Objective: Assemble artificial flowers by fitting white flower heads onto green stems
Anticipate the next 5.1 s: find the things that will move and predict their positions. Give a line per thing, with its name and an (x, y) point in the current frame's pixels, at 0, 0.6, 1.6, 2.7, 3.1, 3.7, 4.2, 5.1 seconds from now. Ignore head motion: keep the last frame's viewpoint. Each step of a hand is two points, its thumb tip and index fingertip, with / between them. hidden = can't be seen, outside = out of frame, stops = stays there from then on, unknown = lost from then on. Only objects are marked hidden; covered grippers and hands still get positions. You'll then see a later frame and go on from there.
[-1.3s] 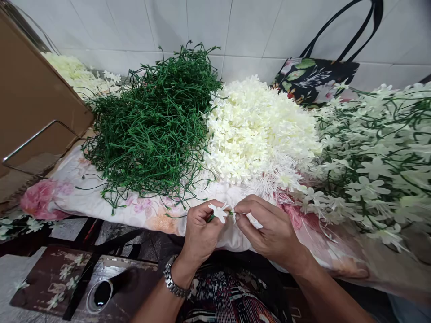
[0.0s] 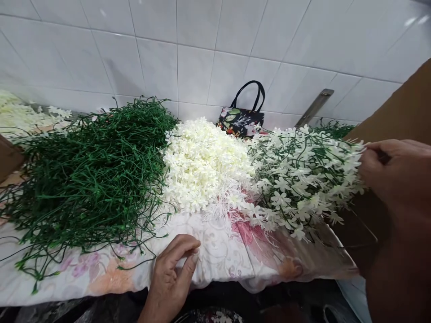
white flower head: hidden hidden (189, 238) (182, 247) (183, 242) (189, 247) (195, 252) (197, 259)
thin white stamen: hidden hidden hidden (208, 230) (205, 238) (193, 246) (200, 252) (202, 257)
left hand: (196, 253)/(202, 251) (194, 253)/(203, 253) (196, 239)/(197, 238) (180, 240)/(177, 242) (179, 239)/(177, 242) (182, 248)/(188, 251) (185, 264)/(197, 256) (194, 257)/(198, 264)

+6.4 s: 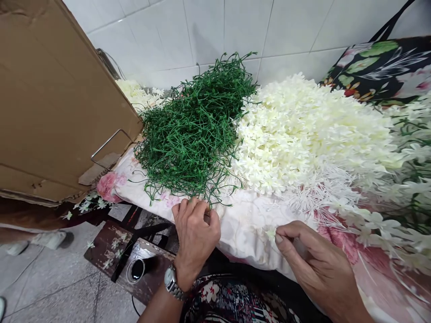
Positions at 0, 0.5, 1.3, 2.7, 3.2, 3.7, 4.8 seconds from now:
white flower head: (271, 234) (270, 234) (273, 233) (281, 242) (277, 243) (269, 242) (261, 231)
green forked stem: (213, 205) (208, 212) (243, 224) (251, 227) (256, 236) (253, 242) (256, 233)
left hand: (206, 210)/(211, 218) (203, 220)/(206, 234) (236, 241)/(242, 238) (246, 227)/(264, 223) (252, 229)/(254, 233) (254, 233)/(257, 237) (250, 226)/(255, 236)
right hand: (280, 237)/(278, 243) (278, 238)/(276, 244) (282, 235)/(280, 242) (291, 240)/(288, 248) (288, 241)/(284, 251) (282, 243)/(275, 250) (268, 231)/(265, 237)

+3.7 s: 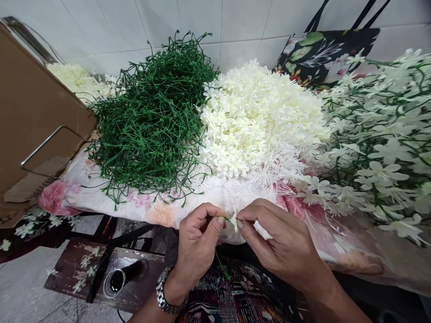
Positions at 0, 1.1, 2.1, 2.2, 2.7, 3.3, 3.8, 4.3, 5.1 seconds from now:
white flower head: (234, 221) (229, 213) (224, 215) (225, 214) (231, 212) (228, 213) (226, 213) (224, 212) (223, 209)
green forked stem: (222, 224) (225, 216) (219, 217) (220, 218) (227, 215) (223, 216) (223, 221) (215, 231) (216, 234)
left hand: (222, 216)/(226, 220) (220, 211)/(225, 219) (221, 209)/(220, 216) (222, 209)/(222, 217) (225, 215)/(230, 226) (221, 214)/(224, 230) (219, 214)/(222, 230) (219, 217)/(220, 226) (218, 212)/(220, 220)
right hand: (244, 219)/(239, 227) (235, 212)/(232, 218) (235, 215)/(229, 218) (235, 215)/(228, 219) (238, 211)/(233, 215) (234, 211)/(231, 217) (233, 210)/(229, 217) (235, 216)/(229, 218) (235, 212)/(228, 213)

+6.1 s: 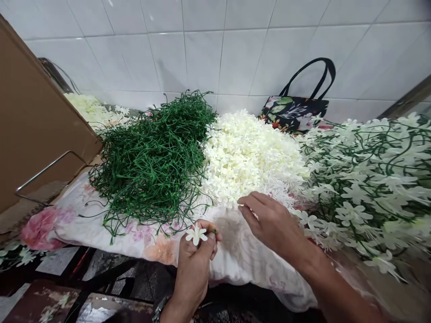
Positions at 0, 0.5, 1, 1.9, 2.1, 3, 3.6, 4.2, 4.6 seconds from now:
white flower head: (196, 235) (195, 218) (209, 213) (205, 220) (205, 220) (214, 225) (219, 231) (218, 238) (221, 239)
green forked stem: (210, 233) (206, 214) (212, 220) (206, 229) (206, 228) (212, 234) (219, 238) (222, 236) (225, 237)
white flower head: hidden (226, 200) (230, 216) (222, 223) (222, 223) (233, 231) (237, 231) stops
thin white stamen: hidden hidden hidden (249, 219) (250, 222) (254, 232) (243, 232) stops
left hand: (220, 233)/(216, 237) (216, 217)/(212, 210) (225, 216)/(221, 215) (223, 224)/(214, 223) (224, 224)/(215, 222) (232, 230)/(223, 236) (239, 234)/(227, 250) (235, 237)/(231, 245) (235, 238)/(235, 243)
right hand: (242, 208)/(235, 210) (233, 191)/(229, 199) (249, 205)/(242, 208) (258, 221)/(256, 228) (259, 222)/(260, 233) (251, 235)/(252, 237) (243, 234)/(240, 233) stops

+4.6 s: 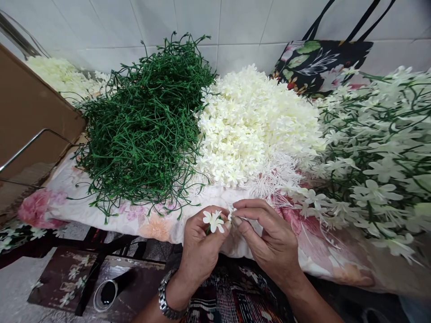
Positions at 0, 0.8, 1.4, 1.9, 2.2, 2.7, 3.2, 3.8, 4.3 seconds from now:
white flower head: (213, 221) (207, 223) (211, 220) (208, 225) (215, 235) (224, 248) (221, 237) (213, 239) (218, 236)
green forked stem: (218, 219) (221, 219) (217, 221) (221, 221) (228, 226) (231, 238) (225, 233) (220, 232) (224, 231)
white flower head: (231, 214) (239, 220) (237, 224) (238, 225) (242, 230) (236, 238) (230, 232) (230, 230) (229, 229)
thin white stamen: (237, 214) (244, 221) (245, 224) hidden hidden hidden hidden hidden hidden
left hand: (229, 220)/(228, 224) (235, 222)/(234, 223) (235, 219)/(230, 225) (227, 222)/(234, 228) (229, 227)/(239, 234) (219, 244)/(234, 253) (216, 236)/(219, 251) (216, 235)/(221, 251) (215, 235)/(226, 244)
right hand: (240, 217)/(233, 217) (246, 221)/(240, 223) (238, 234)/(237, 213) (243, 225)/(240, 228) (246, 227)/(247, 234) (245, 234)/(236, 240) (237, 228)/(229, 234) (244, 236)/(234, 227) (237, 228)/(232, 235)

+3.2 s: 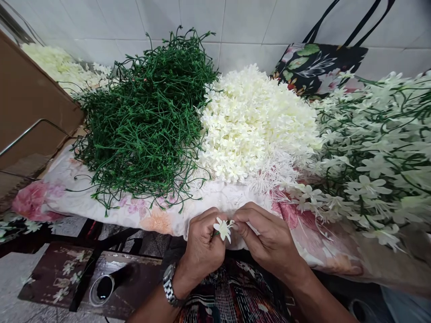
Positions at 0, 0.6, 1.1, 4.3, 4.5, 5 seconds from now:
white flower head: (223, 229) (215, 230) (219, 228) hidden (198, 229) (212, 244)
green forked stem: (227, 224) (222, 223) (225, 223) hidden (210, 226) (221, 233)
left hand: (218, 228)/(221, 241) (218, 227)/(223, 241) (216, 227)/(227, 235) unknown
right hand: (238, 219)/(231, 225) (245, 226)/(237, 218) (238, 219)/(233, 226) (252, 214)/(244, 220) (257, 221)/(252, 221) (244, 230)/(235, 236)

